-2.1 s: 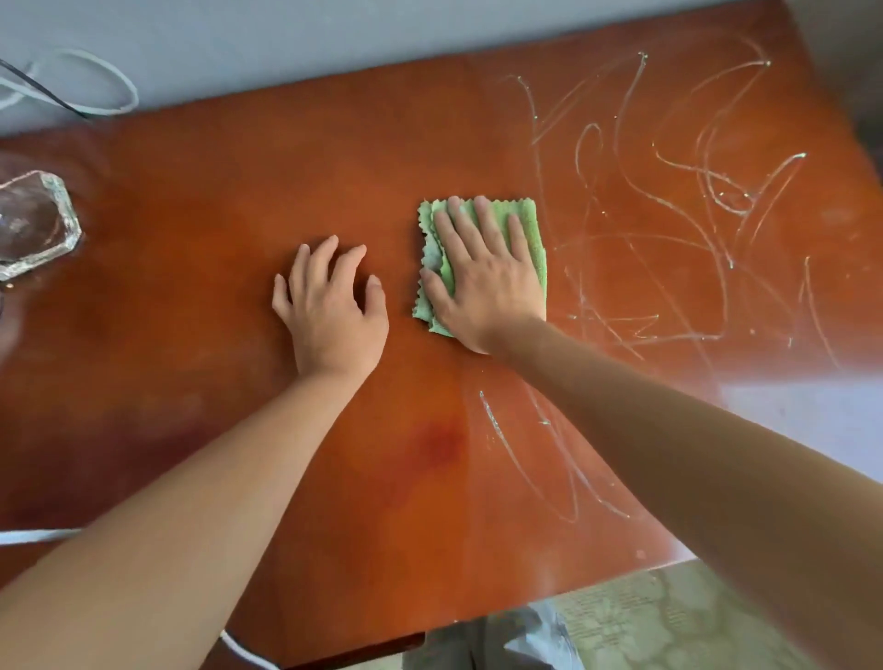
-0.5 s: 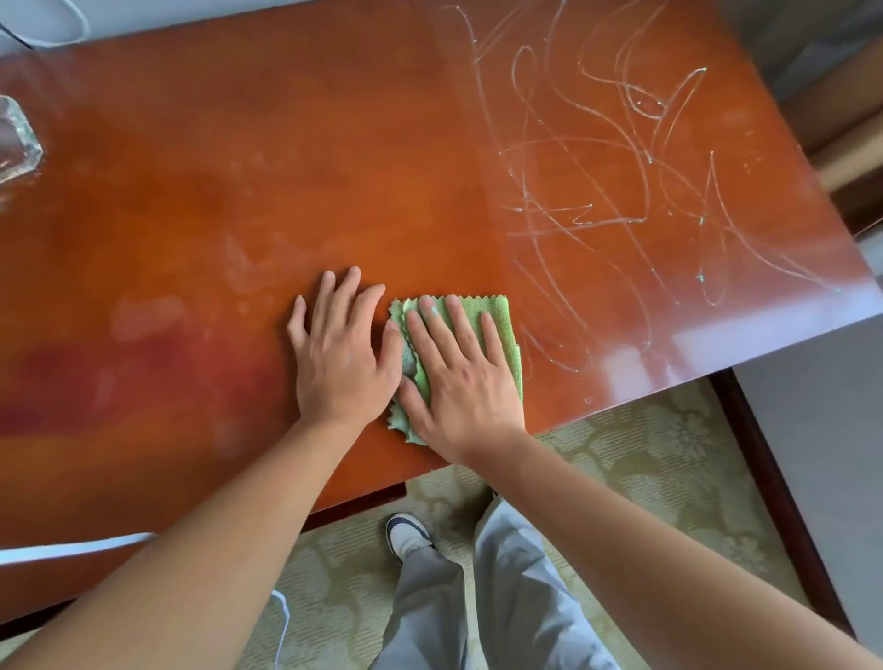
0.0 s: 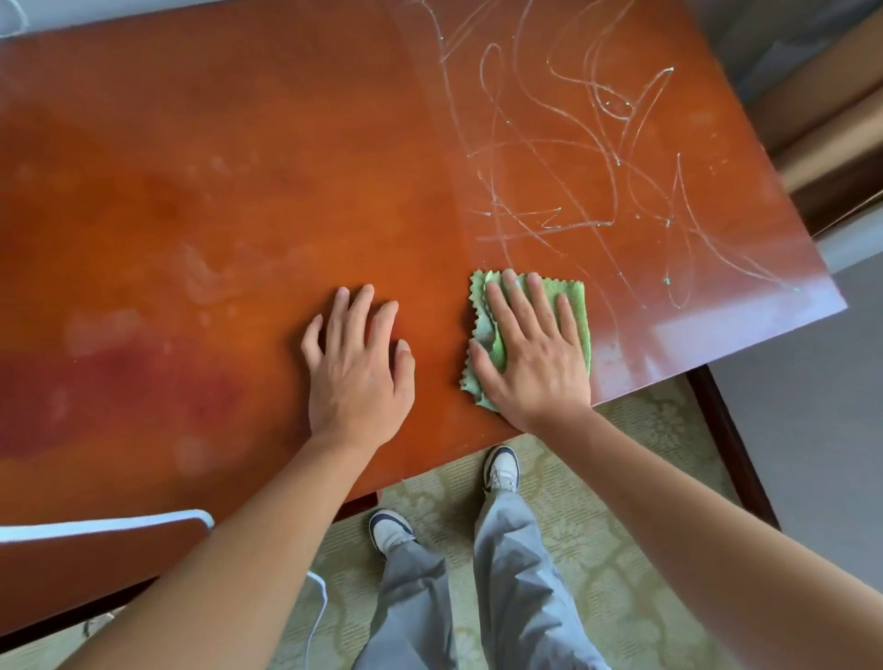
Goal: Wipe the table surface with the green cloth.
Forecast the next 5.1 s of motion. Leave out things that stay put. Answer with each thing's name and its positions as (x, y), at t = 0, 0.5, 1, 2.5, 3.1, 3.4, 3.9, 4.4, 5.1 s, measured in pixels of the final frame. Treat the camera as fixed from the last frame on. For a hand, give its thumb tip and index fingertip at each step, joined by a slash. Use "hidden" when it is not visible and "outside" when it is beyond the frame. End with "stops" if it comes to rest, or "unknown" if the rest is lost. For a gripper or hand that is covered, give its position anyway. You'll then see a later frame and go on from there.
green cloth with zigzag edges: (527, 344) (464, 388) (550, 355) (517, 273) (487, 173) (467, 141) (506, 196) (472, 139) (455, 111)
left hand: (396, 341)/(386, 307) (399, 342)/(389, 306) (428, 322)/(430, 285) (439, 264)/(439, 238) (427, 212)/(413, 180) (426, 212)/(411, 182) (428, 206)/(410, 175) (425, 207)/(409, 178) (428, 214)/(412, 182)
right hand: (476, 339)/(498, 281) (407, 387)/(434, 326) (499, 357)/(512, 297) (468, 278)/(474, 224) (440, 175)/(443, 129) (420, 141)/(423, 93) (461, 197)/(461, 147) (427, 143)/(426, 94) (411, 109)/(414, 66)

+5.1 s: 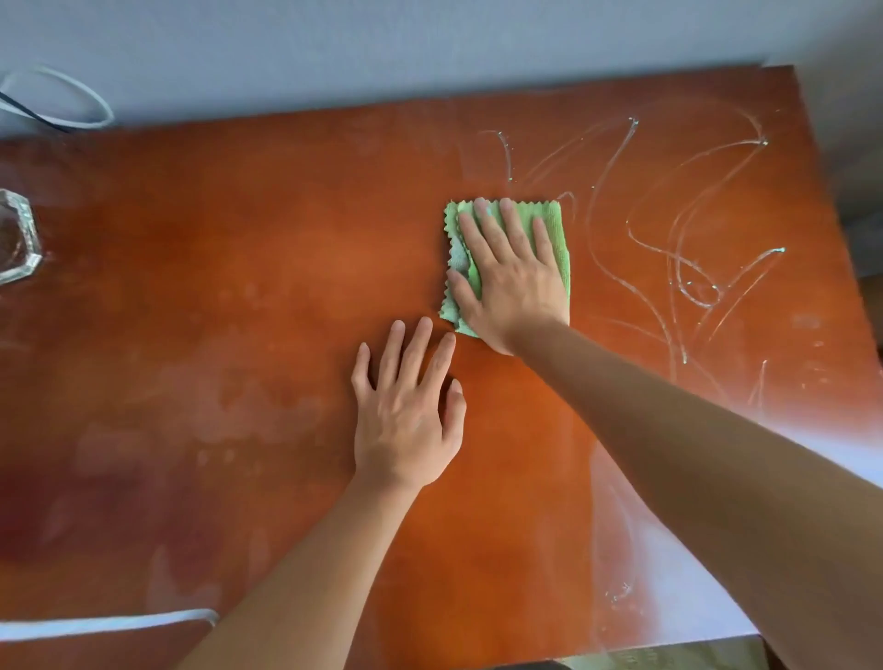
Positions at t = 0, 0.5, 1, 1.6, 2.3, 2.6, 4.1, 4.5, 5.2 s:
green cloth with zigzag edges: (505, 268) (524, 266) (499, 156) (368, 157) (594, 130) (665, 121) (622, 211) (615, 186) (626, 361)
left hand: (450, 381)/(442, 337) (452, 273)/(442, 234) (461, 274)/(448, 236) (457, 280)/(446, 238) (568, 230)/(545, 202) (561, 233)/(542, 202) (550, 230)/(548, 200) (545, 234)/(546, 200) (528, 411)/(531, 370)
right hand: (455, 265)/(471, 210) (473, 262)/(488, 205) (452, 150)/(469, 100) (321, 163)/(322, 111) (550, 122)/(555, 75) (620, 109)/(629, 61) (576, 205)/(583, 157) (571, 180)/(581, 130) (577, 355)/(588, 295)

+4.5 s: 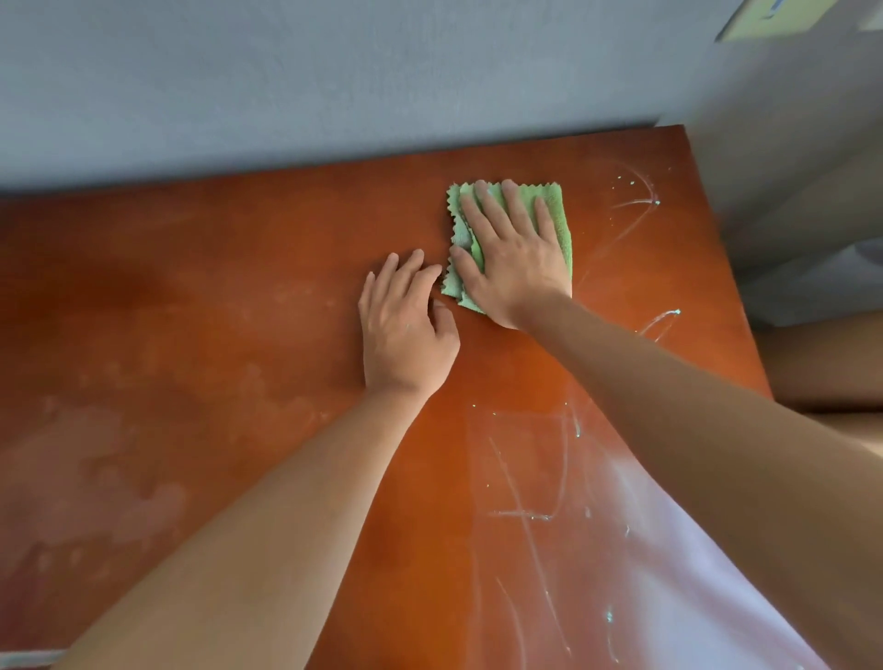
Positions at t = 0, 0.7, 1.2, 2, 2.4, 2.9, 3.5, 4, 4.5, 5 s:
green cloth with zigzag edges: (508, 249) (515, 436) (522, 514) (299, 479) (429, 520) (517, 640) outside (671, 651) (792, 651) (633, 626)
left hand: (431, 301)/(433, 265) (410, 495)/(416, 447) (414, 516)/(417, 464) (198, 616)/(200, 568) (332, 612)/(343, 553) (393, 625)/(408, 564) (397, 636)/(419, 573) (584, 607)/(585, 546) (591, 604)/(592, 547) (486, 558)/(489, 501)
right hand: (458, 245)/(472, 193) (460, 432)/(476, 364) (468, 507)/(483, 438) (232, 505)/(245, 427) (367, 533)/(378, 453) (459, 632)/(477, 551) outside/(422, 605) (610, 644)/(624, 565) (729, 626)/(741, 552) (574, 613)/(588, 536)

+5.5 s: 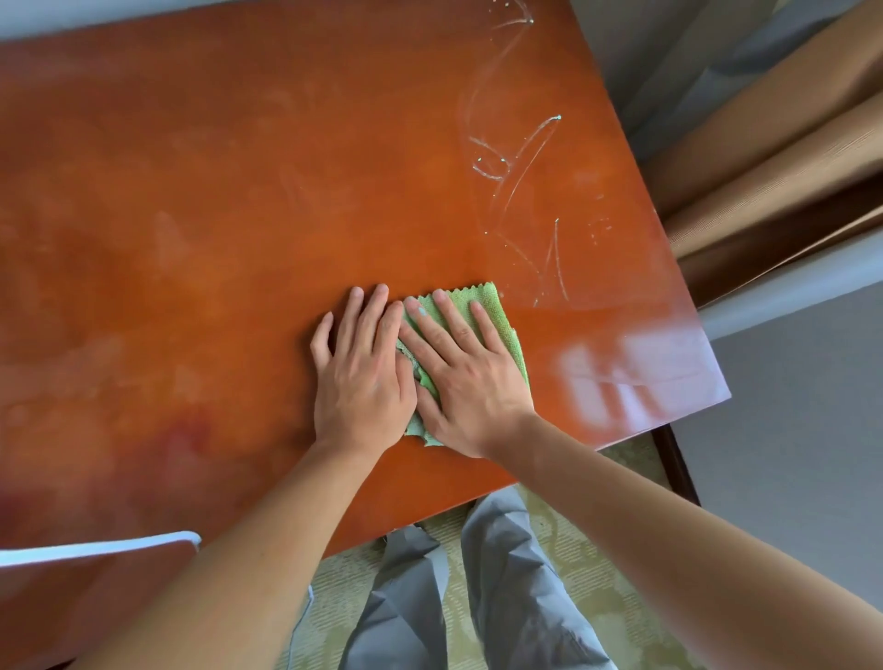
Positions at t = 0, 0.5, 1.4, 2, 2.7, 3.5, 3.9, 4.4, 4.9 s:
green cloth with zigzag edges: (459, 365) (524, 333) (638, 284) (497, 269) (446, 266) (679, 343) (602, 360) (505, 231) (454, 60)
left hand: (393, 348)/(392, 304) (455, 315)/(458, 280) (497, 289)/(490, 258) (404, 241)/(407, 206) (373, 237)/(381, 206) (568, 288)/(580, 257) (519, 274)/(532, 242) (420, 184)/(420, 146) (404, 104)/(389, 83)
right hand: (409, 377)/(404, 319) (477, 347)/(467, 287) (591, 282)/(594, 231) (448, 276)/(449, 223) (394, 277)/(390, 226) (632, 337)/(641, 286) (555, 352)/(566, 300) (456, 227)/(465, 180) (410, 50)/(411, 9)

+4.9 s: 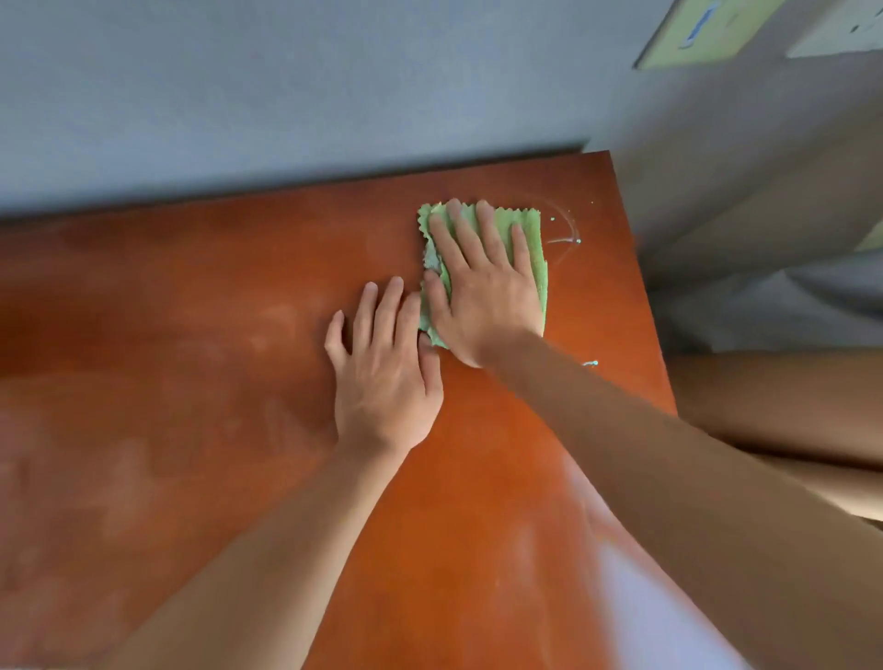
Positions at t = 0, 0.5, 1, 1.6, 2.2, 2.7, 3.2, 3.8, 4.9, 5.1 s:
green cloth with zigzag edges: (483, 276) (464, 241) (566, 233) (588, 235) (613, 502) (638, 484) (633, 430) outside outside outside
left hand: (417, 334)/(406, 295) (414, 336)/(404, 301) (482, 332)/(479, 286) (487, 331)/(482, 290) (510, 455)/(515, 410) (523, 488)/(527, 433) (521, 488)/(524, 435) (453, 625)/(477, 575) outside outside
right hand: (433, 269)/(443, 212) (411, 243)/(419, 184) (520, 223)/(529, 170) (541, 229)/(549, 174) (558, 492)/(573, 425) (580, 470)/(601, 406) (579, 421)/(597, 359) outside/(534, 606) outside outside

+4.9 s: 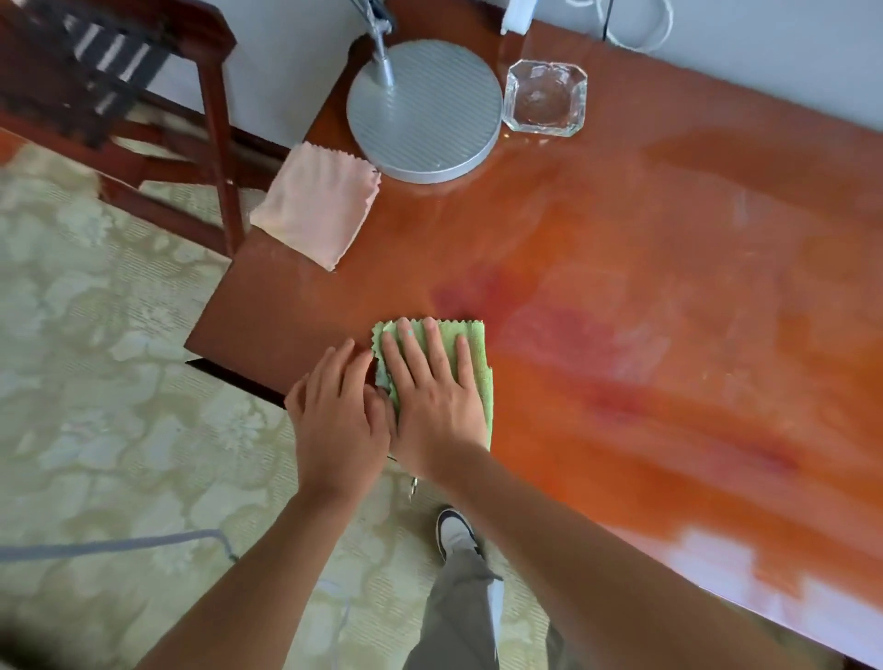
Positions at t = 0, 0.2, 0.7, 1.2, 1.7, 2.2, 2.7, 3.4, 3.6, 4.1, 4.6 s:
green cloth with zigzag edges: (433, 387) (407, 343) (576, 342) outside outside (836, 284) (561, 269) (768, 195) (876, 233) outside (821, 173)
left hand: (363, 392)/(365, 358) (329, 381)/(333, 346) (511, 358)/(530, 328) (867, 420)/outside (863, 392)/outside (661, 316)/(685, 296) (491, 261)/(506, 246) (712, 213)/(717, 194) (804, 237)/(810, 226) (837, 231)/(852, 221) (711, 213)/(722, 202)
right hand: (378, 392)/(392, 337) (354, 340)/(369, 290) (527, 333)/(547, 282) outside outside (789, 261)/(812, 221) (515, 258)/(527, 217) (733, 173)/(743, 142) (839, 209)/(859, 177) outside (784, 152)/(805, 118)

